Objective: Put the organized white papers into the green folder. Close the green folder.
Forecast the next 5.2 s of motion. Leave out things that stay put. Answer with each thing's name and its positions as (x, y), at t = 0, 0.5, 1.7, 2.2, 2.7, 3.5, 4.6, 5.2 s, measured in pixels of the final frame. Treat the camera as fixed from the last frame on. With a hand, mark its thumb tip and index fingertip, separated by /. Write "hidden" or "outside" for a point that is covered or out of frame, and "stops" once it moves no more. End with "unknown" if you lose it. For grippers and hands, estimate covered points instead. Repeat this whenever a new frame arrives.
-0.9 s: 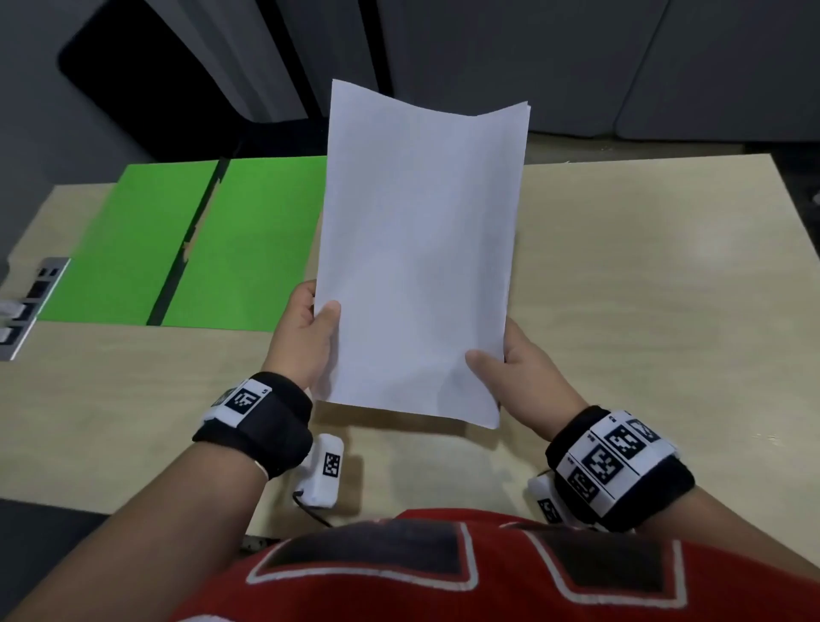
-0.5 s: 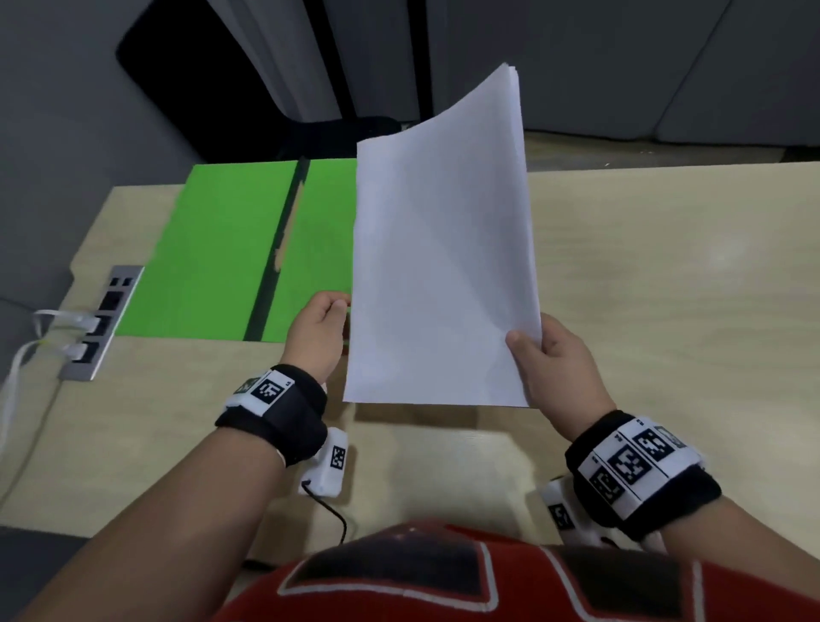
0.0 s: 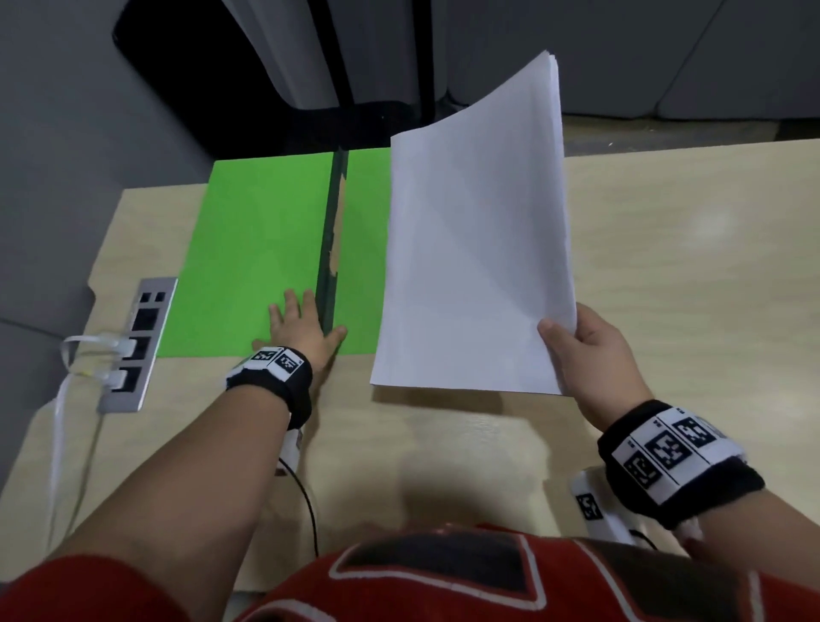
stack of white papers: (474, 250) (479, 277) (506, 332) (507, 331) (509, 329) (513, 328) stops
green folder: (328, 253) (380, 305) (412, 336) (411, 330) (414, 328) (418, 329) (422, 329) (422, 334)
left hand: (343, 329)/(309, 290) (385, 404)/(357, 348) (412, 447)/(390, 379) (322, 371)/(238, 362) (319, 371)/(234, 366) (320, 375)/(231, 363) (314, 374)/(234, 364) (322, 415)/(232, 392)
right hand: (545, 321)/(534, 313) (545, 335)/(533, 329) (583, 391)/(582, 384) (586, 396)/(597, 387) (589, 400)/(598, 390) (598, 392)/(605, 383) (599, 390)/(607, 385) (599, 390)/(611, 385)

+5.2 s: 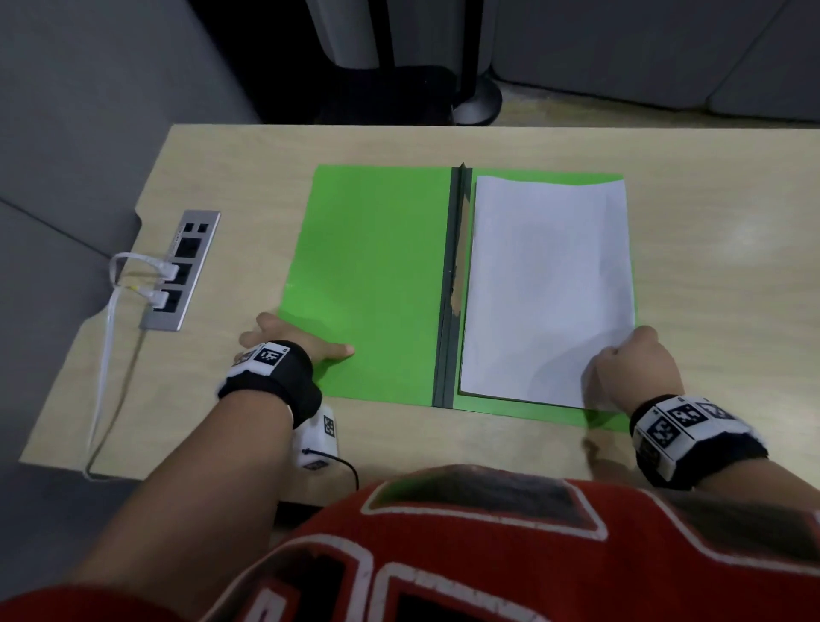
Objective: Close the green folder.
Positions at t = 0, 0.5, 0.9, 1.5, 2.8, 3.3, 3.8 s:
green folder: (452, 287) (453, 286) (466, 286) (582, 302) (527, 279) (363, 307) (345, 320)
left hand: (349, 352)/(265, 322) (289, 298)/(255, 293) (338, 253)/(325, 238) (545, 329)/(508, 313) (446, 318)/(445, 277) (287, 346)/(283, 323) (265, 364)/(243, 339)
right hand: (623, 355)/(636, 352) (623, 355)/(634, 353) (625, 348)/(641, 340) (686, 336)/(667, 351) (601, 335)/(619, 318) (435, 330)/(450, 336) (413, 350)/(430, 358)

